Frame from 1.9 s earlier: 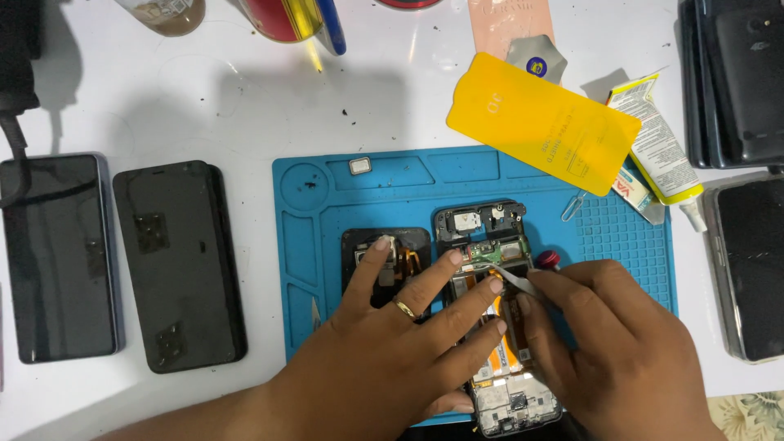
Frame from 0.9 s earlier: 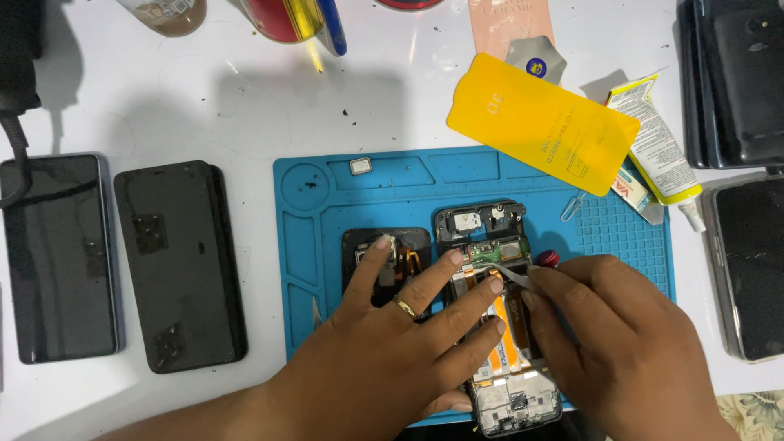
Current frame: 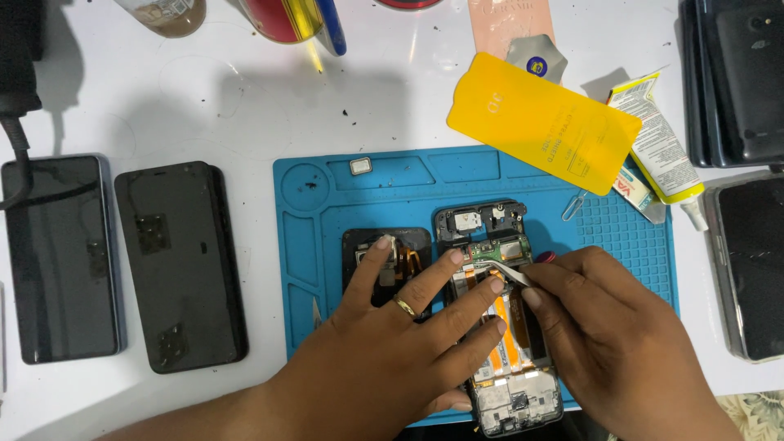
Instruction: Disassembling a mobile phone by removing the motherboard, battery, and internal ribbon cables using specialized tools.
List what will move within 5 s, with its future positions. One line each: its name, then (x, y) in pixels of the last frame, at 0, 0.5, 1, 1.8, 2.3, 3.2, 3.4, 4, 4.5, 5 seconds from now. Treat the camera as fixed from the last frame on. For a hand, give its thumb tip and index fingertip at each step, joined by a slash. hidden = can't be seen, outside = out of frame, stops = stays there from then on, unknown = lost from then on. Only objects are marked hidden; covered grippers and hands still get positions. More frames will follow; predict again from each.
curved metal tweezers: (523, 281) (523, 281) (524, 281) (545, 253) (511, 275) (521, 257) (515, 256) (525, 259) (530, 255) (502, 267)
left hand: (459, 404)/(499, 327) (459, 405)/(500, 327) (458, 404)/(500, 325) (458, 404)/(504, 327) (460, 402)/(501, 326) (457, 401)/(505, 331) (456, 394)/(504, 333) (484, 354)/(501, 330) (486, 356)/(498, 336) (488, 360)/(502, 332)
right hand: (534, 302)/(523, 267) (534, 302)/(520, 267) (534, 301)/(520, 262) (527, 252)/(515, 229) (523, 262)/(514, 234) (529, 254)/(515, 245) (524, 257)/(522, 247) (517, 274)/(528, 265) (519, 278)/(505, 247) (506, 278)/(470, 251)

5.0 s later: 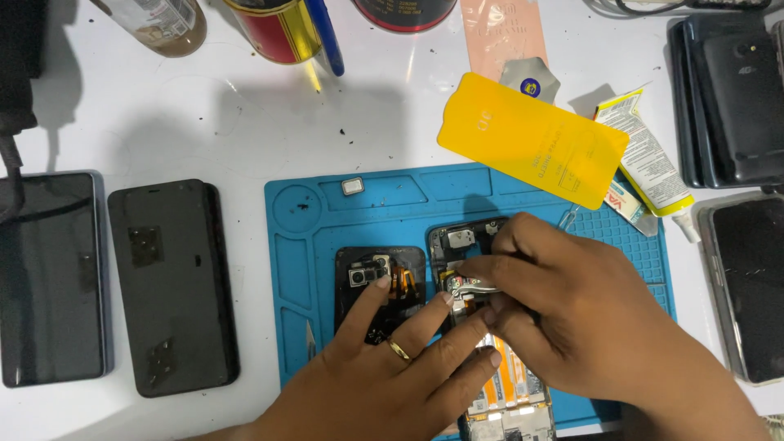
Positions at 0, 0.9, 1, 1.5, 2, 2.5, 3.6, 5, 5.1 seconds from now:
curved metal tweezers: (492, 289) (607, 251) (593, 243) (626, 266) (379, 352) (370, 319) (563, 391) (513, 419) (517, 415)
small green circuit board: (472, 287) (541, 251) (531, 238) (548, 274) (437, 310) (348, 338) hidden hidden hidden
left hand: (477, 385)/(492, 356) (480, 380)/(490, 355) (474, 385)/(489, 359) (360, 380)/(394, 322) (169, 216)/(205, 231) (194, 223)/(235, 232) (448, 408)/(434, 400) (418, 373)/(431, 385) (418, 372)/(428, 385)
right hand: (496, 301)/(460, 273) (549, 249)/(554, 247) (540, 237)/(548, 237) (564, 265)/(573, 265) (394, 360)/(361, 340) (369, 328)/(355, 307) (544, 401)/(537, 373) (528, 418)/(507, 405) (532, 412)/(514, 401)

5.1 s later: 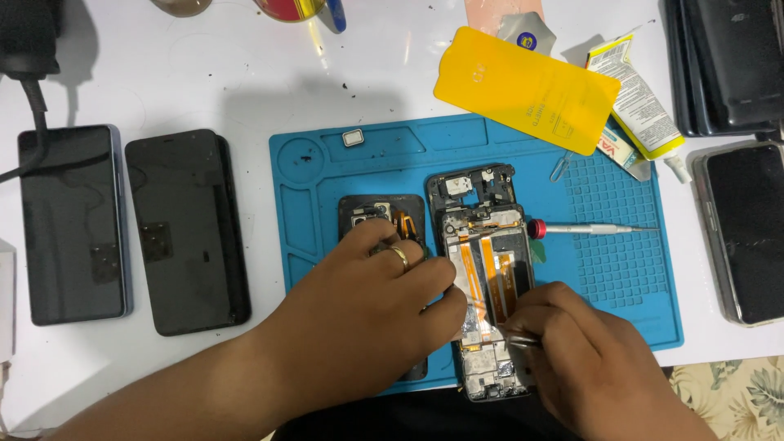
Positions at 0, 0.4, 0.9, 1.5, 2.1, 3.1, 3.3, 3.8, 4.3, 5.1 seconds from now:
curved metal tweezers: (521, 339) (556, 324) (579, 312) (611, 314) (627, 308) (616, 272) (624, 267) (476, 410) (378, 392) (576, 353)
orange ribbon cable: (492, 279) (494, 280) (496, 281) (495, 277) (490, 272) (487, 309) (491, 313) (418, 299) (371, 293) (350, 290)
left hand: (424, 292)/(434, 303) (418, 292)/(431, 302) (414, 306)/(439, 308) (419, 297)/(439, 309) (426, 293)/(438, 308) (451, 292)/(457, 277) (460, 312)/(477, 273) (339, 240)/(389, 244) (321, 245)/(395, 243) (353, 231)/(393, 224)
right hand: (535, 337)/(517, 325) (540, 320)/(538, 318) (540, 296)/(542, 320) (570, 299)/(569, 329) (583, 293)/(585, 315) (593, 277)/(585, 308) (599, 283)/(589, 301) (464, 389)/(450, 366) (385, 383)/(375, 355) (542, 343)/(561, 324)

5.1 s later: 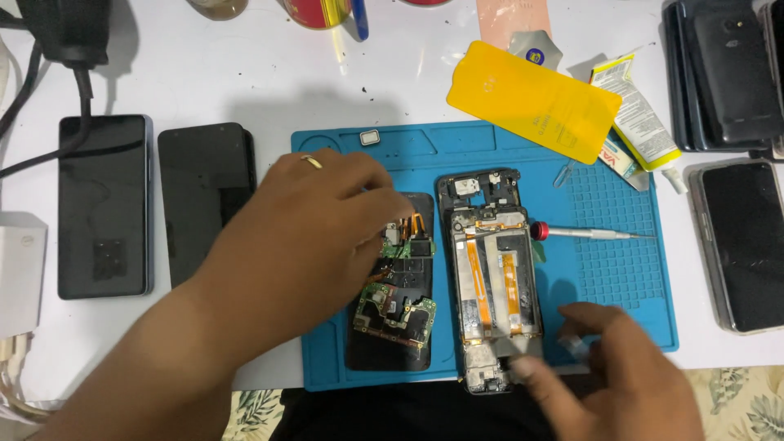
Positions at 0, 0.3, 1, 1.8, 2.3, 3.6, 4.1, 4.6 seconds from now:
curved metal tweezers: (578, 350) (596, 380) (616, 343) (535, 350) (534, 345) (715, 277) (736, 311) (489, 324)
phone display frame with metal backing: (496, 299) (498, 302) (510, 297) (513, 269) (509, 270) (511, 304) (496, 260) (302, 83)
orange ribbon cable: (478, 281) (478, 281) (478, 281) (478, 281) (499, 255) (582, 265) (606, 205) (431, 251)
left hand: (375, 220)/(412, 216) (429, 295)/(446, 309) (454, 314)/(455, 317) (484, 341)/(489, 316) (476, 342)/(489, 312) (474, 363)/(511, 322) (464, 327)/(486, 269) (328, 153)/(305, 81)
right hand: (545, 340)/(564, 322) (539, 377)/(564, 325) (547, 374)/(541, 322) (492, 342)/(496, 308) (516, 326)/(513, 311) (656, 276)/(642, 280) (674, 299)/(667, 295) (462, 308)/(458, 299)

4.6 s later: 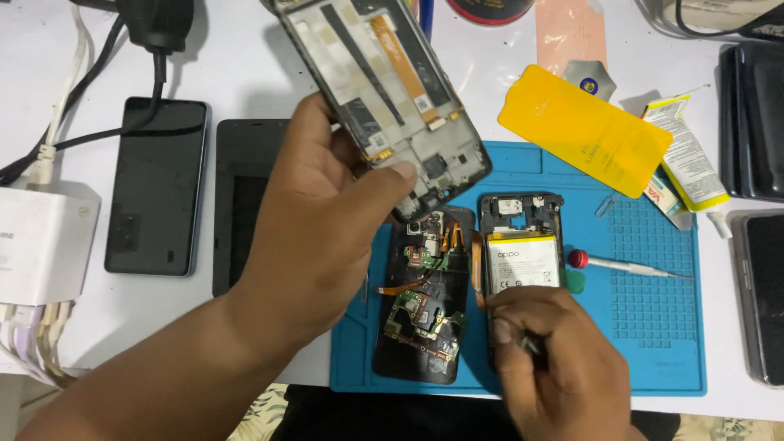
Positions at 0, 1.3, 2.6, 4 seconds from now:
curved metal tweezers: (532, 347) (639, 286) (599, 305) (581, 322)
phone display frame with metal backing: (382, 92) (546, 322) (535, 358) (523, 380)
orange ribbon cable: (477, 267) (457, 260) stops
tiny metal phone component: hidden (561, 241) (561, 241) (555, 323)
left hand: (406, 163)/(389, 90) (567, 382)/(573, 307) (550, 338)/(551, 364) (540, 371)/(507, 395)
right hand: (505, 327)/(500, 318) (644, 303)/(625, 247) (627, 334)/(615, 294) (613, 343)/(581, 311)

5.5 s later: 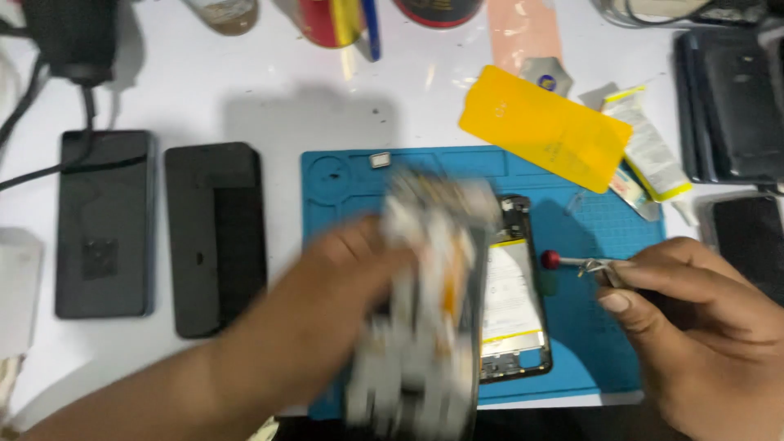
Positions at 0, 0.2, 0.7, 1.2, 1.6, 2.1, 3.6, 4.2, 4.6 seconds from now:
curved metal tweezers: (615, 279) (492, 309) hidden hidden hidden hidden (568, 304) (561, 315) (565, 323)
phone display frame with metal backing: (424, 306) (327, 178) (346, 197) (357, 204) (362, 209) (370, 215) (435, 250) (434, 246) (441, 249)
tiny metal phone component: (589, 266) (462, 300) hidden hidden hidden hidden hidden hidden hidden
left hand: (422, 253)/(434, 253) (270, 142)/(306, 116) (290, 154)/(330, 130) (307, 162)/(349, 140) (318, 169)/(355, 146) (331, 175)/(367, 147) (407, 223)/(444, 193) (415, 227)/(444, 202) (424, 242)/(450, 220)
right hand: (602, 289)/(613, 265) (508, 330)/(491, 305) (476, 340)/(444, 310) (489, 354)/(454, 312) (466, 349)/(470, 338) (471, 350)/(481, 337) (562, 323)/(555, 257) (543, 329)/(544, 271) (536, 330)/(541, 279)

